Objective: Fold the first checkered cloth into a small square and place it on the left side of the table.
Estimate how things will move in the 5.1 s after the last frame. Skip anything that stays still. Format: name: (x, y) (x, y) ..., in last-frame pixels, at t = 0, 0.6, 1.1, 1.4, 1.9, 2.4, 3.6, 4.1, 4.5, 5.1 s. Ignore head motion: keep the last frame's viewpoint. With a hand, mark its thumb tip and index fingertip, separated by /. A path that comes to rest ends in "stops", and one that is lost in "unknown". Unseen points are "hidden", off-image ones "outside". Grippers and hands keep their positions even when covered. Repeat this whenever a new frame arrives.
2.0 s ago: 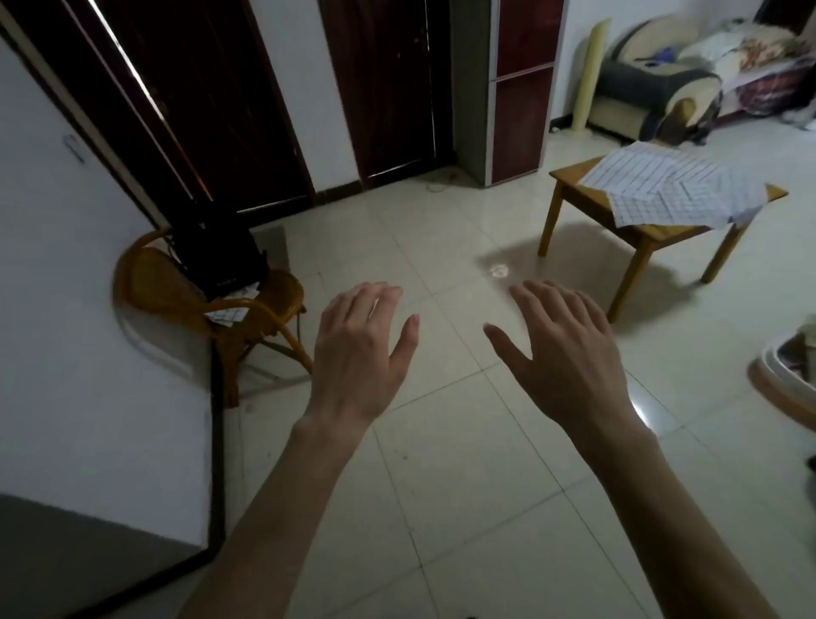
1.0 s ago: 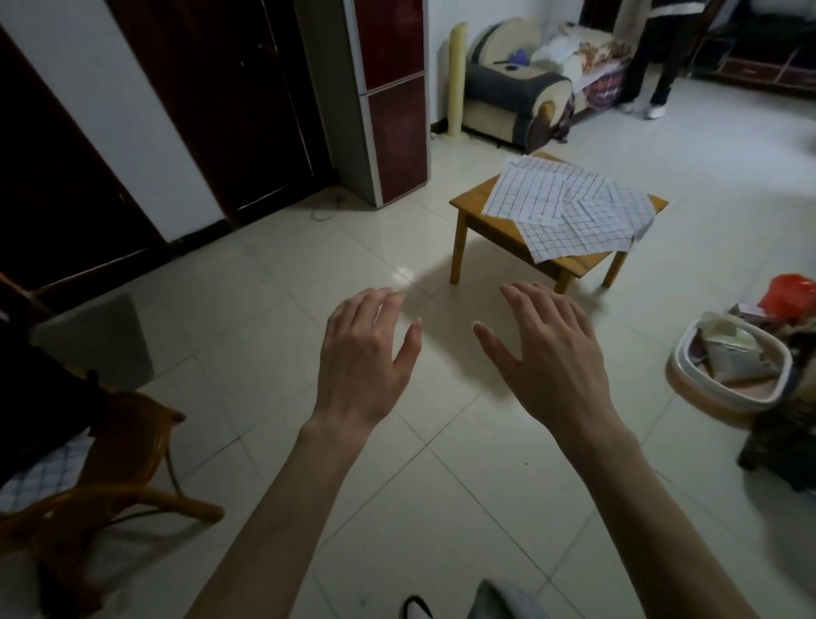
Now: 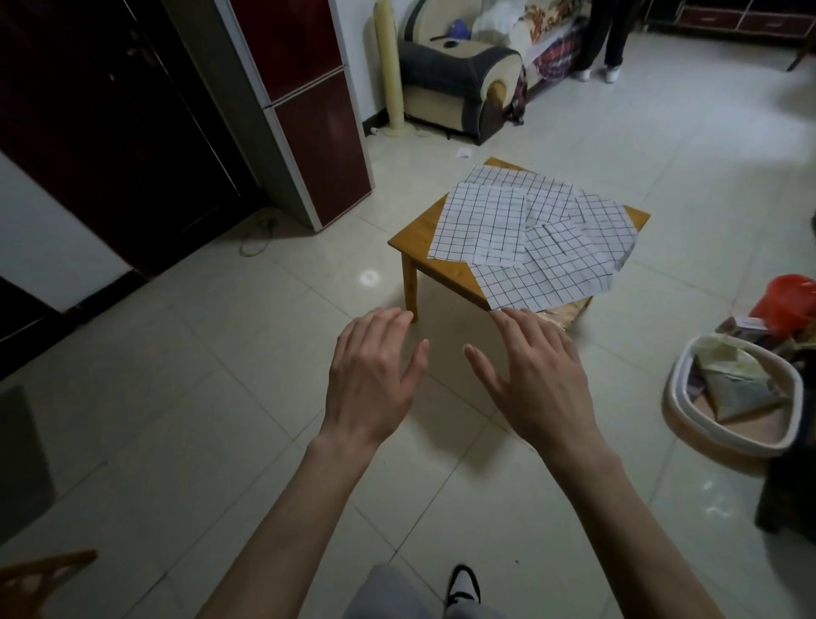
white checkered cloth: (479, 223) (479, 223) (479, 223) (479, 223) (479, 223) (479, 223) (478, 221) (477, 221) (477, 211) (482, 170)
left hand: (421, 341)/(404, 316) (399, 210)/(391, 199) (405, 165)/(402, 159) (427, 160)/(423, 154) (453, 160)/(449, 156) (459, 192)/(458, 187) (462, 227)/(463, 216) (459, 221)/(459, 219) (459, 209)/(462, 206) (458, 167)/(459, 164)
right hand: (470, 347)/(499, 312) (437, 224)/(462, 210) (444, 171)/(470, 164) (457, 166)/(480, 161) (481, 165)/(499, 164) (480, 196)/(495, 194) (495, 231)/(494, 226) (498, 227)/(496, 221) (497, 221)/(498, 215) (510, 180)/(510, 177)

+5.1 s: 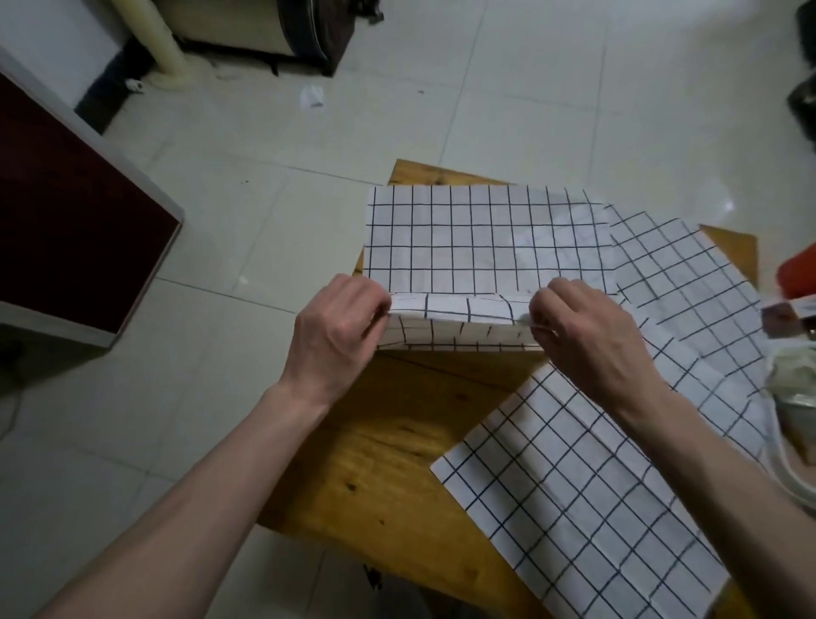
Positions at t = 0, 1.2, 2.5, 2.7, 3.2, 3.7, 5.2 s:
white checkered cloth: (456, 316) (457, 383) (458, 385) (459, 385) (459, 384) (458, 385) (407, 388)
left hand: (377, 312)/(378, 309) (418, 444)/(421, 414) (407, 445)/(379, 402) (415, 449)/(410, 399) (464, 455)/(457, 410) (461, 457)/(461, 413) (383, 449)/(378, 408)
right hand: (539, 317)/(544, 315) (486, 449)/(488, 414) (513, 447)/(543, 407) (513, 445)/(543, 408) (540, 447)/(575, 428) (540, 438)/(559, 436) (386, 436)/(384, 404)

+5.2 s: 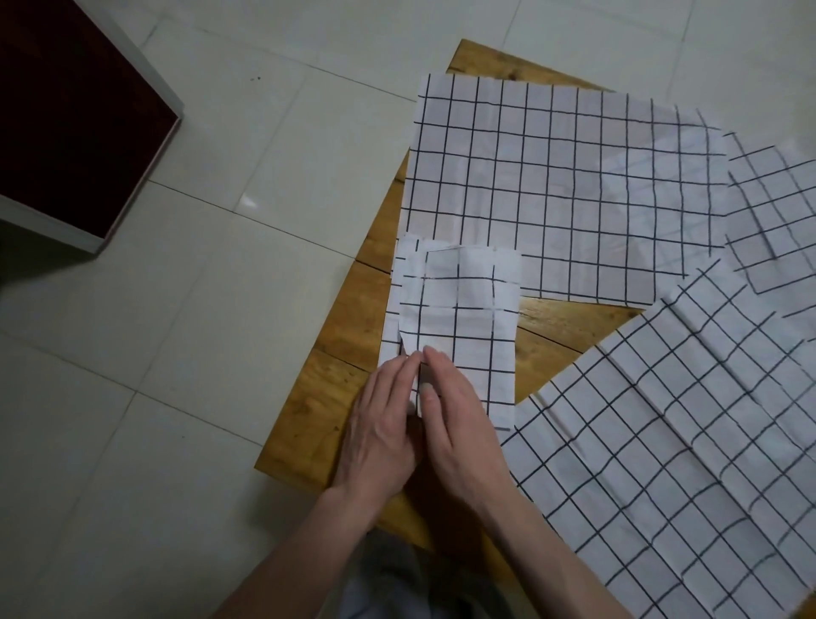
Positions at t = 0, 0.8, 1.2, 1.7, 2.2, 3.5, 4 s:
white checkered cloth: (453, 332) (442, 329) (453, 312) (465, 316) (467, 310) (453, 316) (455, 315)
left hand: (415, 401)/(414, 352) (426, 397)/(428, 362) (450, 426)/(438, 380) (455, 429)/(442, 373) (448, 423)/(442, 367) (432, 406)/(419, 360) (457, 403)/(445, 354)
right hand: (426, 386)/(424, 347) (483, 364)/(490, 320) (490, 372)/(497, 334) (474, 412)/(485, 360) (454, 423)/(463, 364) (511, 395)/(530, 352) (515, 346)/(550, 337)

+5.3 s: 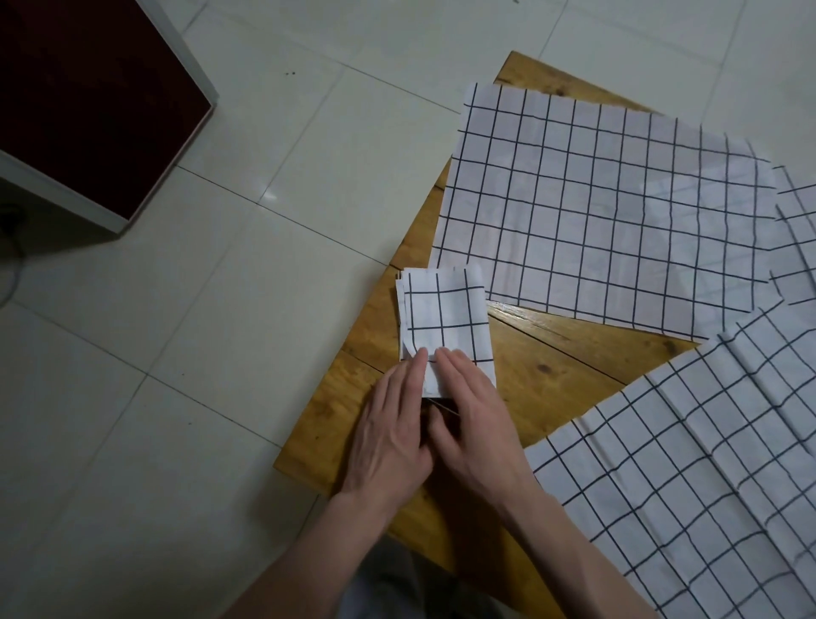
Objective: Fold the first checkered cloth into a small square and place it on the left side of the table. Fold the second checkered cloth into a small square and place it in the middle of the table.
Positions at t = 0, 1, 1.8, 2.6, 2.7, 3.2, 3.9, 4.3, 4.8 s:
white checkered cloth: (446, 329) (450, 341) (443, 349) (425, 364) (428, 377) (427, 415) (396, 439) stops
left hand: (431, 425)/(420, 351) (443, 404)/(427, 353) (431, 450)/(416, 394) (432, 426)/(416, 389) (418, 411)/(404, 372) (410, 417)/(409, 362) (365, 453)/(368, 402) (369, 444)/(371, 397) (489, 472)/(493, 418)
right hand: (434, 407)/(435, 353) (460, 417)/(454, 381) (498, 424)/(505, 364) (470, 384)/(474, 334) (469, 384)/(476, 335) (454, 407)/(485, 362) (398, 479)/(429, 434) (399, 470)/(433, 425) (554, 511)/(593, 472)

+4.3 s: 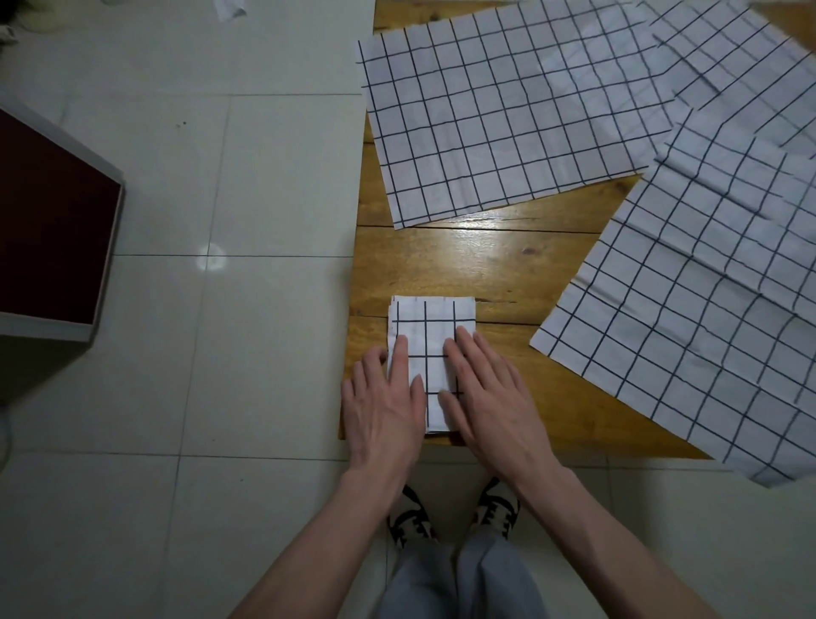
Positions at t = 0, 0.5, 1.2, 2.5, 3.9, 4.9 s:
white checkered cloth: (692, 299) (692, 299) (669, 303) (677, 235) (657, 277) (641, 281)
left hand: (412, 380)/(395, 342) (521, 342)/(503, 300) (700, 297)/(672, 265) (652, 169)/(668, 149) (658, 341)/(652, 292) (643, 366)/(599, 307)
right hand: (447, 388)/(458, 339) (587, 347)/(604, 303) (728, 320)/(732, 276) outside (728, 357)/(723, 309) (782, 370)/(808, 323)

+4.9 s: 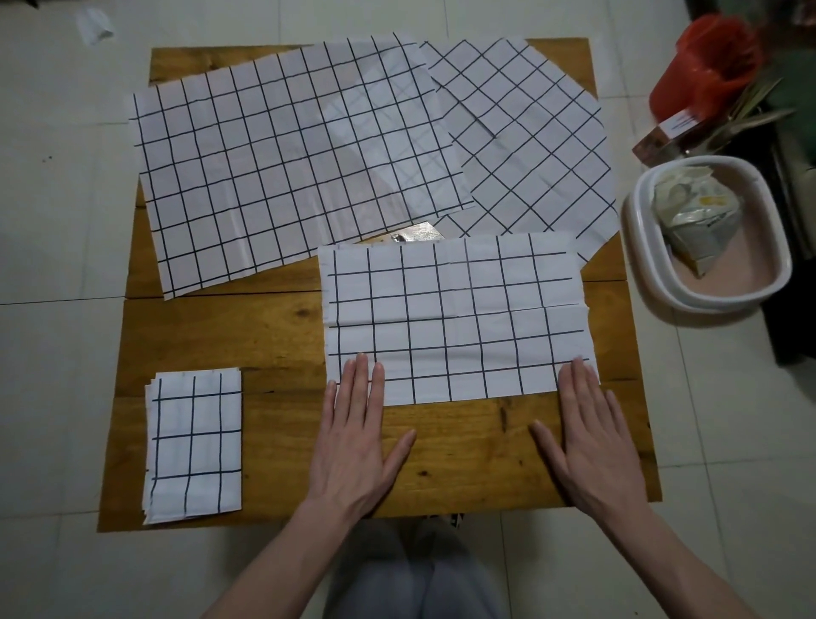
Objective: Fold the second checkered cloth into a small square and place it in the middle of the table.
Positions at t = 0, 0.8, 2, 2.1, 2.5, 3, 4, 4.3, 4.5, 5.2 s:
white checkered cloth: (456, 319) (455, 320) (425, 324) (417, 324) (392, 319) (386, 327) (391, 334) stops
left hand: (410, 425)/(372, 367) (435, 417)/(408, 357) (446, 392)/(424, 340) (439, 380)/(416, 331) (363, 379)/(341, 332) (335, 409)/(334, 351) (345, 381)/(336, 337) (393, 442)/(376, 394) (390, 445)/(369, 392) (379, 444)/(357, 390)
right hand: (537, 419)/(568, 367) (561, 373)/(614, 345) (499, 359)/(479, 375) (470, 362)/(456, 358) (391, 369)/(389, 332) (334, 396)/(349, 348) (430, 405)/(440, 367) (425, 400)/(432, 358) (414, 422)/(408, 375) (425, 439)/(431, 378)

